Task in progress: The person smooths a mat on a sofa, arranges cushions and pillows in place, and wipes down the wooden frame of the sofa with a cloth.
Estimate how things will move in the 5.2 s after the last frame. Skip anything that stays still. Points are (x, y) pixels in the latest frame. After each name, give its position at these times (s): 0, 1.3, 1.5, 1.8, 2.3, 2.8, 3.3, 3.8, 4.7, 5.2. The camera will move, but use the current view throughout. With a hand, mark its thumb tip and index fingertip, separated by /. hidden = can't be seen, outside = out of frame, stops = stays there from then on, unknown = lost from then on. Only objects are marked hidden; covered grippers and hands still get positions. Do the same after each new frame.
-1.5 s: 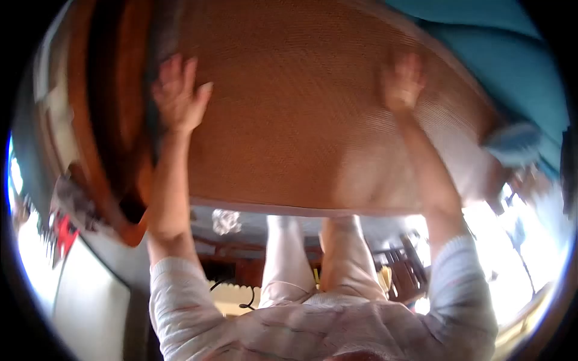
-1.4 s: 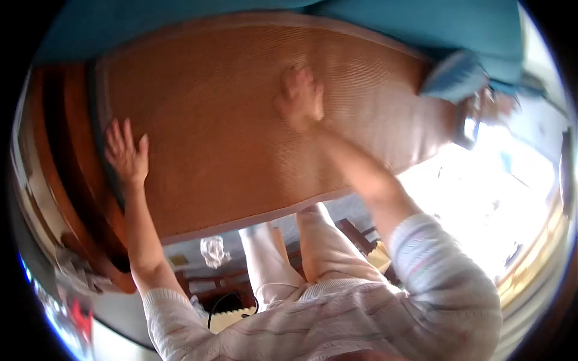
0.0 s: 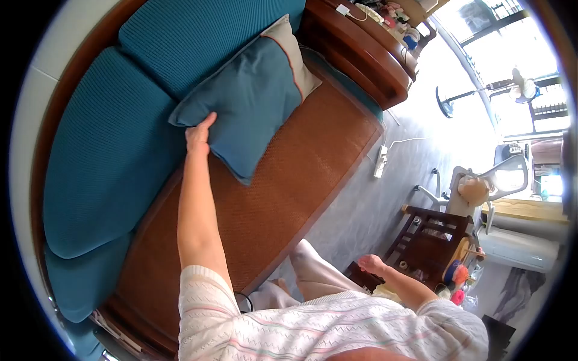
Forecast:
blue and beige pillow: (248, 97) (268, 208) stops
gray charging cable: hidden (311, 59) (311, 59) (311, 59) (332, 73) (410, 87) (429, 85) (464, 103) (440, 52) (385, 34)
left hand: (215, 115)/(205, 115) (244, 235)/(233, 227) (295, 136)/(286, 131) (333, 69)/(328, 70) (342, 69)/(342, 70) (418, 81)/(420, 82) (426, 28)/(430, 32) (461, 57)/(461, 64) (389, 69)/(385, 75) (366, 155)/(364, 158)
right hand: (359, 267)/(360, 266) (378, 169)/(375, 168) (404, 131)/(402, 129) (397, 76)/(400, 68) (395, 77)/(399, 68) (415, 99)/(408, 110) (464, 120)/(462, 123) (482, 84)/(476, 86) (437, 39)/(436, 45) (392, 30)/(392, 33)

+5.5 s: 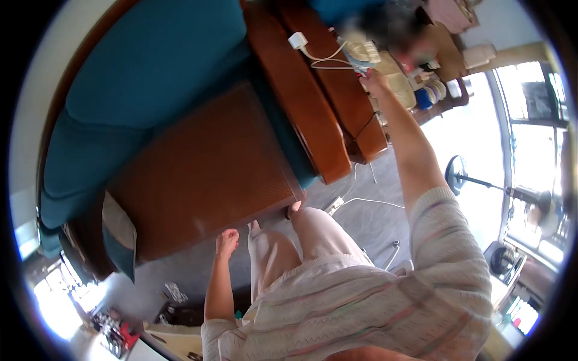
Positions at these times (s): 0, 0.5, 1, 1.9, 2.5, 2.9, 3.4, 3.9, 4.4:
brown woven mat: (194, 180) (194, 180) (194, 180) (189, 157) (194, 153) (198, 139) (215, 147) (227, 152) (208, 134)
left hand: (237, 233)/(237, 232) (236, 214)/(236, 214) (205, 142)/(200, 133) (237, 86)/(236, 85) (254, 74)/(254, 77) (277, 142)/(275, 142) (239, 83)/(239, 82) (232, 84)/(229, 79) (278, 117)/(281, 110)
right hand: (360, 78)/(367, 74) (356, 86)/(361, 77) (336, 73)/(353, 64) stops

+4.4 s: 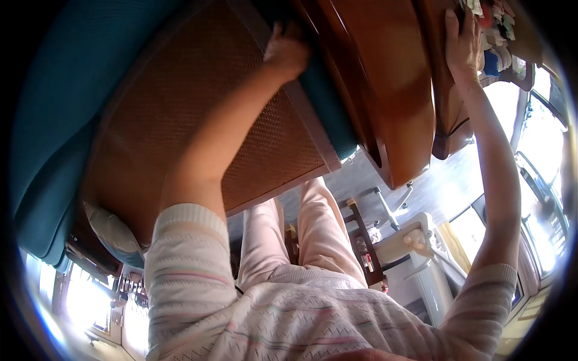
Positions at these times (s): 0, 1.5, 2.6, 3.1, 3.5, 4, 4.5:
brown woven mat: (176, 117) (158, 126) (157, 124) (178, 138) (178, 138) (134, 138) (144, 120)
left hand: (304, 55)/(307, 41) (260, 24)/(253, 25) (265, 17)/(261, 16) (336, 124)/(331, 99) (297, 91)/(296, 82) (201, 2)/(196, 1) outside

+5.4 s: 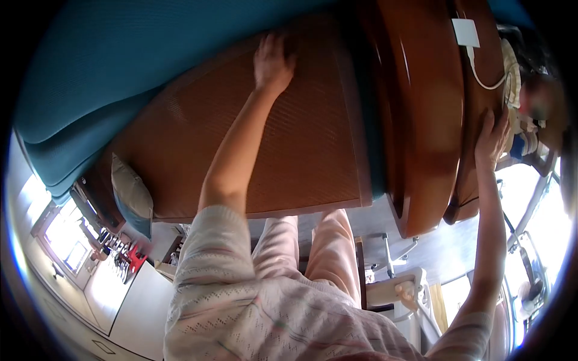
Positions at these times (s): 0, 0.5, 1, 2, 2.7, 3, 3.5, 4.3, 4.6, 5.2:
brown woven mat: (199, 140) (199, 140) (199, 140) (199, 140) (204, 154) (221, 143) (233, 136) stops
left hand: (288, 53)/(275, 35) (233, 61)/(221, 47) (275, 54)/(263, 33) (202, 76)/(190, 66) (169, 91)/(163, 84) (173, 86)/(165, 86) (376, 150)/(375, 127) (252, 254)/(247, 245) (227, 226)/(220, 219) (183, 217)/(174, 214)
right hand: (491, 112)/(507, 106) (493, 111)/(508, 106) (492, 111)/(508, 105) (495, 113)/(510, 105) (500, 111)/(514, 104) (501, 109)/(511, 102) (494, 107)/(509, 101) (490, 106)/(502, 94) (251, 194)/(240, 178) (223, 194)/(214, 181)

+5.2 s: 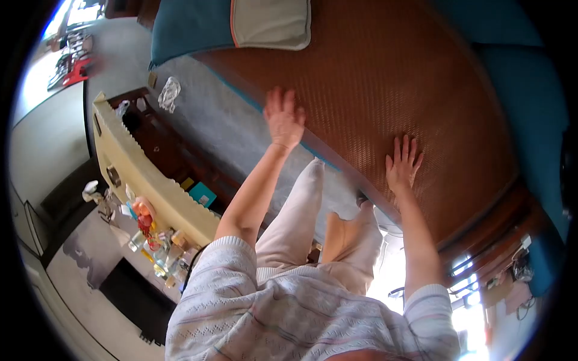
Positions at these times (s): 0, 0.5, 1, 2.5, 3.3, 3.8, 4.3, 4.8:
left hand: (298, 109)/(290, 92) (240, 83)/(243, 91) (231, 79)/(244, 73) (222, 69)/(234, 66) (159, 47)/(173, 45) (151, 32)/(170, 38) (154, 24)/(171, 26) (158, 21)/(164, 31)

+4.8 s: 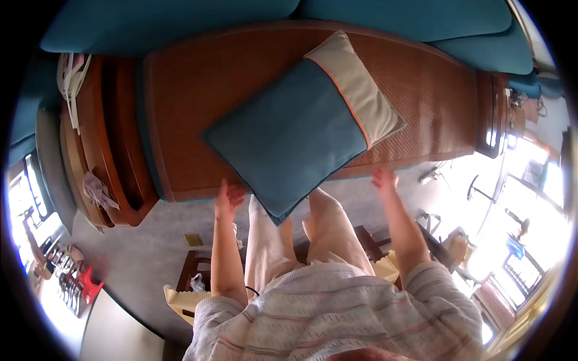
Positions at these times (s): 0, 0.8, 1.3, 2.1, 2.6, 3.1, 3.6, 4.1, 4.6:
blue and beige pillow: (303, 128) (303, 136) (311, 139) (258, 150) (231, 143) (261, 146) (286, 149) (294, 143) (311, 138)
left hand: (223, 181)/(234, 187) (261, 77)/(246, 76) (344, 47)/(335, 51) (338, 40)/(313, 37) (335, 34)/(316, 40) unknown
right hand: (382, 165)/(378, 167) (391, 124)/(385, 137) (388, 132)/(380, 144) (426, 107)/(427, 97) (456, 104)/(459, 96) unknown

